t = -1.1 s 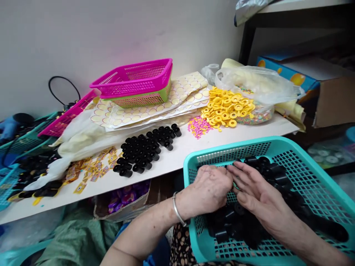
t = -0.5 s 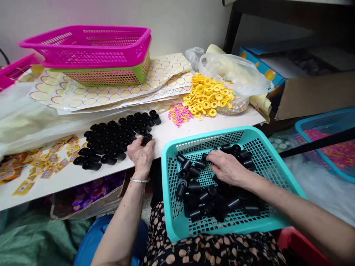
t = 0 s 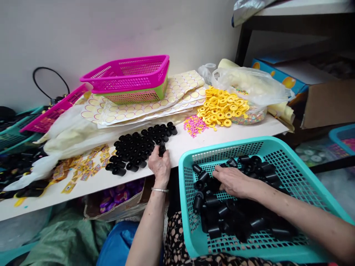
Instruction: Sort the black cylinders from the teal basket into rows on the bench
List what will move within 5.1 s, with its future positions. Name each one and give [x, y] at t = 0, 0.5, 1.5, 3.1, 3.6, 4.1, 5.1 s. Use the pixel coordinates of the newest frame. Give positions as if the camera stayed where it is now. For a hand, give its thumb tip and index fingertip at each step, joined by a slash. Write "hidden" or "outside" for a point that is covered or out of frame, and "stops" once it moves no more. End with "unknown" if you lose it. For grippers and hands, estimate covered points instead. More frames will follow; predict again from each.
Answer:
teal plastic basket: [255, 199] [255, 199] [255, 199] [252, 205] [239, 214] [236, 196] [244, 198]
black cylinder: [162, 149] [168, 156] [222, 172] hidden hidden hidden hidden
black cylinder: hidden [233, 168] [236, 169] [161, 146] [155, 149] [158, 151] [158, 151]
left hand: [166, 151]/[161, 146] [179, 149]/[173, 145] [228, 185]/[222, 144] [165, 155]/[162, 153] [163, 158]/[159, 149] unknown
right hand: [224, 186]/[217, 182] [232, 175]/[229, 166] [237, 178]/[230, 165] [308, 225]/[311, 218] [300, 221]/[307, 223] [286, 187]/[291, 187] [234, 194]/[227, 182]

